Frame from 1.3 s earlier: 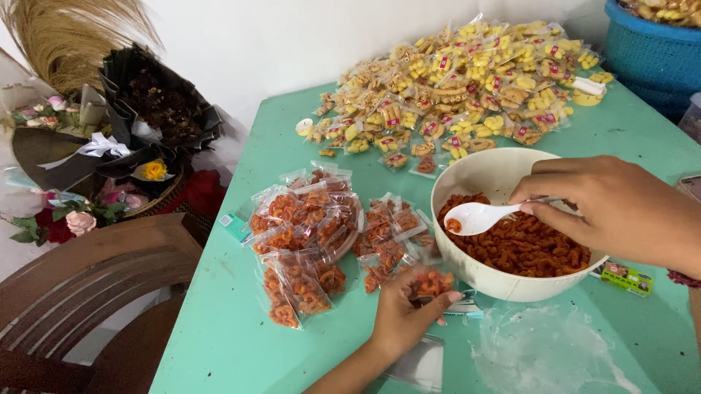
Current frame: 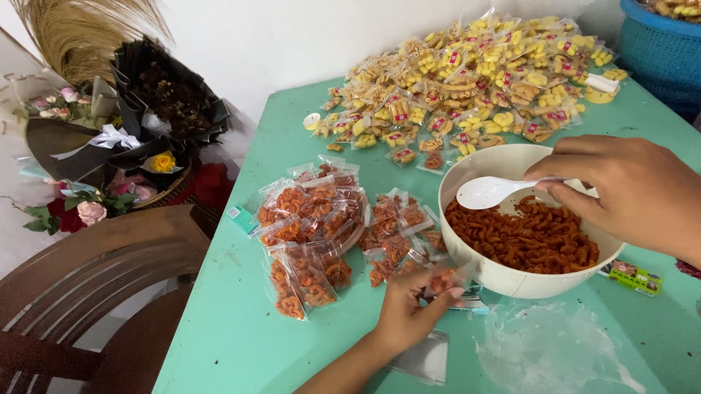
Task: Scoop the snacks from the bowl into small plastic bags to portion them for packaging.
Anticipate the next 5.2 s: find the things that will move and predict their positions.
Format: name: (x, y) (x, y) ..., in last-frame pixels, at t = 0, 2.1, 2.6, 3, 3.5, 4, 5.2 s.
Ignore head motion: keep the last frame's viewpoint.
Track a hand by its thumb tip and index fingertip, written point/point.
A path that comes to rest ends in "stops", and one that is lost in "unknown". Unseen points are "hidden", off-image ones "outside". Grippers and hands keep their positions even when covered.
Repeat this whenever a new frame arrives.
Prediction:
white plastic spoon: (495, 190) (520, 178) (524, 184) (524, 185) (517, 153) (535, 145) (504, 182)
small clear plastic bag: (441, 283) (431, 323) stops
small clear plastic bag: (423, 357) (423, 357) (423, 357) (402, 364) (395, 333) (457, 217) (484, 242)
left hand: (460, 290)/(463, 285) (361, 348)/(353, 325) (397, 381)/(400, 371) (395, 379)/(398, 374) (385, 322)/(387, 320) (442, 216)/(436, 211) (496, 250)/(458, 195)
right hand: (550, 187)/(525, 177) (560, 168)/(546, 157) (564, 175)/(551, 163) (567, 176)/(551, 165) (566, 151)/(560, 149) (527, 196)/(525, 197) (482, 248)/(467, 219)

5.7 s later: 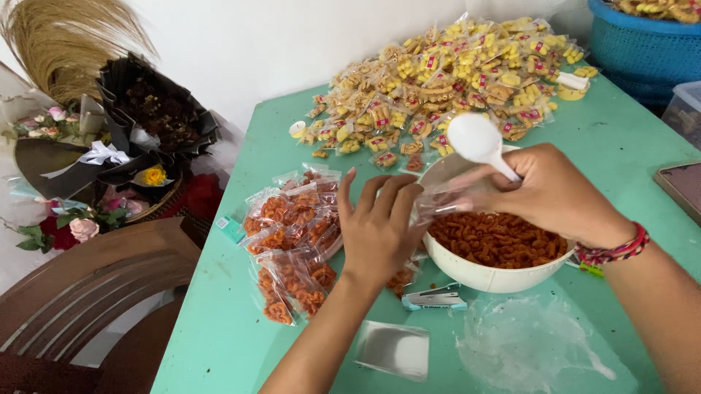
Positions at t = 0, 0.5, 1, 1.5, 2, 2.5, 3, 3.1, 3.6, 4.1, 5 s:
white plastic spoon: (482, 146) (521, 111) (514, 116) (504, 127) (463, 160) (468, 137) (463, 256) (472, 245) (491, 267) (511, 194) (516, 214)
small clear plastic bag: (447, 201) (459, 178) (459, 181) (452, 191) (447, 212) (422, 213) (418, 292) (422, 300) (434, 311) (436, 309) (434, 305)
left hand: (425, 197)/(416, 189) (427, 204)/(429, 204) (444, 225)/(413, 169) (409, 200)/(416, 191) (429, 216)/(425, 185) (412, 217)/(398, 208) (440, 295)/(428, 302) (442, 303)/(429, 307) (452, 319)/(443, 315) (451, 312)/(440, 310) (453, 313)/(441, 302)
right hand: (460, 201)/(448, 189) (479, 180)/(465, 164) (481, 186)/(551, 174) (475, 191)/(508, 202) (451, 214)/(437, 205) (505, 157)/(495, 158) (495, 236)/(494, 259) (512, 231)/(522, 238) (519, 249)/(521, 267) (548, 194)/(539, 209) (543, 208)/(538, 215)

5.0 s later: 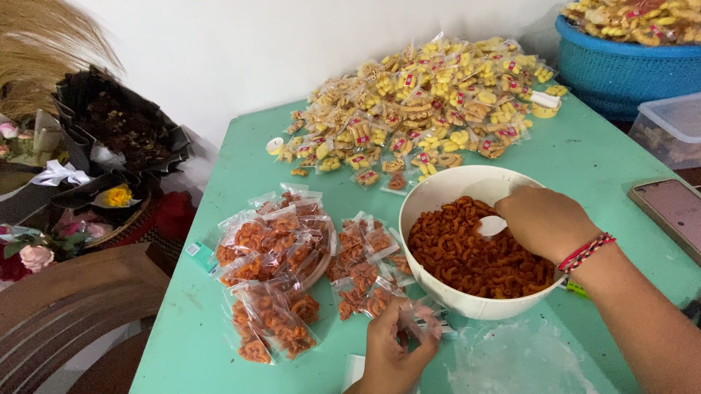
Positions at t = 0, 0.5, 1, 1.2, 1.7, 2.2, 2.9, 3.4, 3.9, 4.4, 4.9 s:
white plastic spoon: (494, 225) (483, 235) (448, 246) (438, 260) (442, 238) (467, 243) (471, 240) (454, 238) (442, 265) (476, 228) (463, 227)
right hand: (519, 220)/(515, 226) (507, 222)/(522, 238) (483, 243)/(473, 247) (473, 260)/(464, 260) (480, 243)/(475, 241) (491, 226)/(497, 245) (493, 226)/(497, 241) (491, 231)/(476, 229) (482, 259)/(469, 255) (508, 225)/(498, 211) (489, 219)/(490, 226)

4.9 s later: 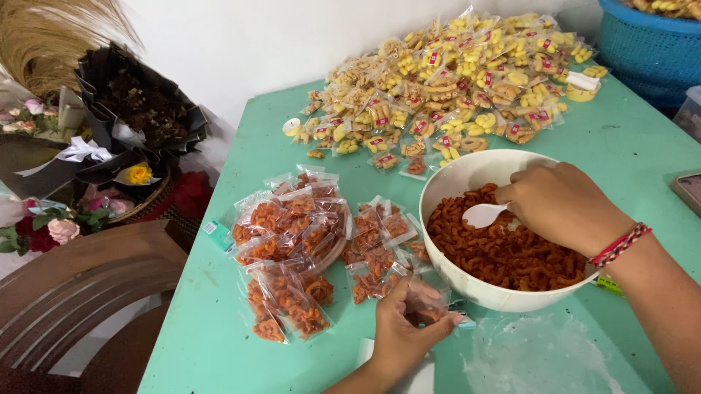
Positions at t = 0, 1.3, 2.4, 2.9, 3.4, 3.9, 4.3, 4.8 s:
white plastic spoon: (485, 214) (495, 218) (485, 212) (521, 191) (499, 208) (500, 205) (502, 214) (492, 218)
left hand: (460, 315)/(437, 299) (462, 317)/(439, 298) (461, 319)/(436, 297) (440, 294)/(435, 290) (444, 297)/(440, 294) (440, 295)/(437, 294) (440, 294)/(436, 293) (446, 299)/(437, 292)
right hand: (513, 207)/(514, 214) (529, 212)/(521, 228) (529, 216)/(512, 207) (565, 191)/(541, 192) (528, 198)/(509, 210) (532, 198)/(534, 216) (533, 201)/(545, 224) (523, 210)/(513, 219)

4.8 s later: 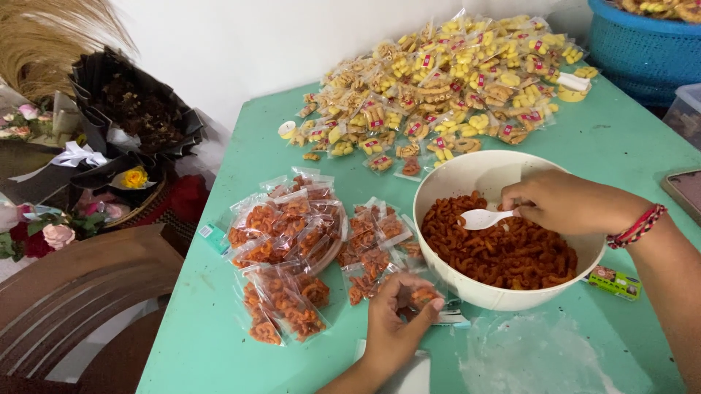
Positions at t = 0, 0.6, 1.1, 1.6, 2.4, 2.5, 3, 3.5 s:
white plastic spoon: (485, 218) (464, 223) (465, 240) (495, 181) (458, 218) (452, 228) (455, 227) (528, 147)
left hand: (439, 298)/(431, 291) (448, 300)/(440, 288) (445, 296)/(439, 287) (448, 296)/(444, 288) (453, 299)/(447, 287) (452, 302)/(444, 284) (455, 299)/(446, 283) (450, 287)/(445, 288)
right hand: (516, 209)/(506, 218) (511, 219)/(488, 216) (516, 234)/(491, 229) (497, 218)/(490, 212) (450, 248)/(445, 250) (450, 258)/(482, 263) (453, 258)/(470, 263) (535, 183)/(531, 180)

